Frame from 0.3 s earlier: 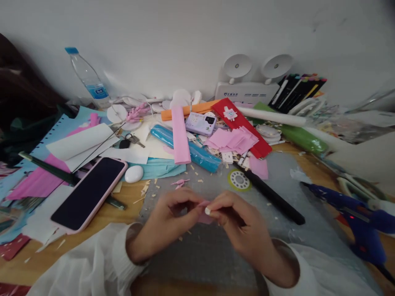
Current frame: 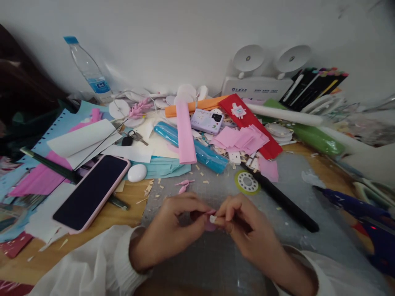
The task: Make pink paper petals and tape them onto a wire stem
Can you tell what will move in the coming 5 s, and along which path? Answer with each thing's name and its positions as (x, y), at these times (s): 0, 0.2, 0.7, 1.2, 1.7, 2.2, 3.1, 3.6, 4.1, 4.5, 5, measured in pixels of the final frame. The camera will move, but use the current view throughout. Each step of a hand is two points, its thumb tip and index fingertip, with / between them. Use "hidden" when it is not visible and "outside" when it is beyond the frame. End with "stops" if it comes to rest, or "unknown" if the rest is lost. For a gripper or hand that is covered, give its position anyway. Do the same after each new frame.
small pink crepe paper petal: (210, 222) (211, 221) (212, 228) (216, 241) (215, 232) (212, 229) (213, 236) (215, 227) stops
left hand: (211, 216)/(220, 224) (210, 219)/(223, 223) (219, 223)/(220, 231) (216, 222)/(221, 237) (213, 220)/(221, 222) (213, 218)/(219, 223) (213, 216)/(219, 224) (212, 214)/(219, 210) (214, 216)/(219, 215) stops
right hand: (219, 217)/(228, 224) (219, 216)/(235, 225) (217, 214)/(231, 220) (216, 222)/(213, 221) (220, 217)/(215, 221) (217, 213)/(213, 215) (215, 220)/(211, 218) (216, 212)/(215, 215) (213, 211)/(218, 212) (214, 213)/(213, 212) (214, 209)/(215, 212)

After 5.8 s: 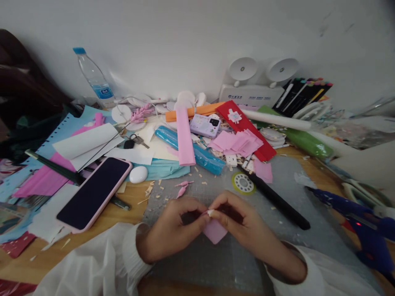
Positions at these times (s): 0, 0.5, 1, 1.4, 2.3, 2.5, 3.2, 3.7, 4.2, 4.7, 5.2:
right hand: (210, 212)/(212, 215) (212, 217)/(217, 219) (214, 218)/(220, 221) (213, 218)/(217, 221) (211, 219)/(214, 221) (210, 217)/(213, 216) (211, 216)/(214, 216) (212, 218)/(215, 220) (215, 219)/(214, 218) (215, 215)/(213, 216) (217, 221)/(216, 225)

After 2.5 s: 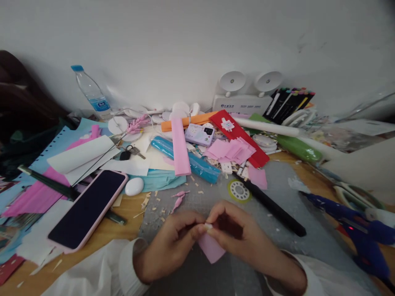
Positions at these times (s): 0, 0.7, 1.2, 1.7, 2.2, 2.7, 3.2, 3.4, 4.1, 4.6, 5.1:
small pink crepe paper petal: (211, 246) (213, 240) (212, 243) (210, 245) (208, 238) (209, 240) (205, 236) (206, 235) (202, 240) (205, 241) (207, 242)
left hand: (210, 226)/(212, 238) (207, 227)/(209, 235) (211, 230)/(210, 240) (209, 229)/(208, 239) (209, 226)/(209, 238) (210, 227)/(210, 240) (215, 239)/(213, 238) (215, 236)/(215, 240) (212, 231)/(208, 245) (211, 231)/(205, 242) (210, 234)/(205, 242)
right hand: (207, 230)/(210, 228) (208, 229)/(211, 229) (209, 231)/(211, 232) (211, 231)/(211, 231) (212, 227)/(210, 229) (214, 233)/(213, 238) (214, 235)/(214, 243) (213, 234)/(211, 240) (209, 239)/(205, 235) (206, 235)/(208, 238) (211, 232)/(215, 235)

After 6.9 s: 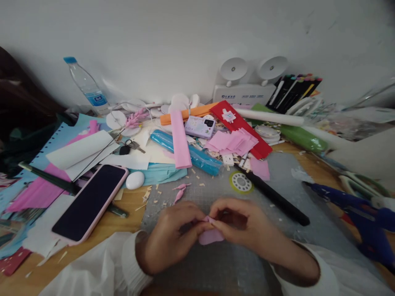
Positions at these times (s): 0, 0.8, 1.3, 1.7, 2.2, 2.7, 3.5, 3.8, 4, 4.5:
small pink crepe paper petal: (210, 233) (207, 233) (208, 227) (208, 223) (208, 226) (208, 227) (207, 228) (207, 226) (207, 225) (210, 226)
left hand: (208, 222)/(209, 230) (215, 223)/(214, 228) (210, 218)/(210, 226) (210, 219)/(210, 224) (209, 223)/(207, 228) (211, 219)/(210, 241) (210, 227)/(214, 238) (210, 225)/(213, 239) (211, 222)/(215, 238) (215, 218)/(219, 237)

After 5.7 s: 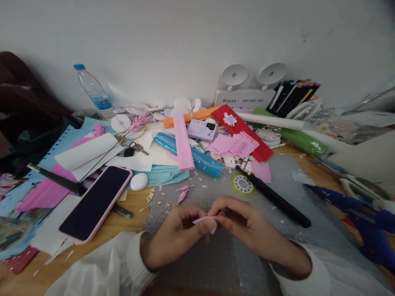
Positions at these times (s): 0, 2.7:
blue hot glue gun: (357, 211) outside
left hand: (218, 221)/(213, 237) (206, 221)/(202, 223)
right hand: (213, 217)/(210, 223) (360, 215)/(377, 222)

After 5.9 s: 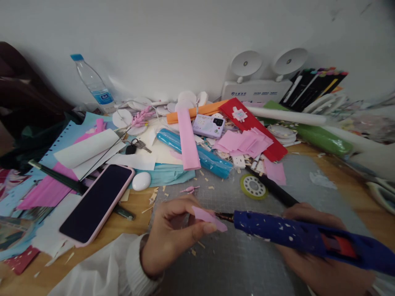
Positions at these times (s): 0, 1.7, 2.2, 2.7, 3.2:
small pink crepe paper petal: (209, 219) (199, 217) (203, 226) (210, 237) (213, 264)
blue hot glue gun: (315, 240) hidden (394, 227) stops
left hand: (217, 226)/(218, 220) (203, 223)/(198, 223) (207, 234)/(204, 228) (224, 253)/(219, 238) (234, 290)/(230, 262)

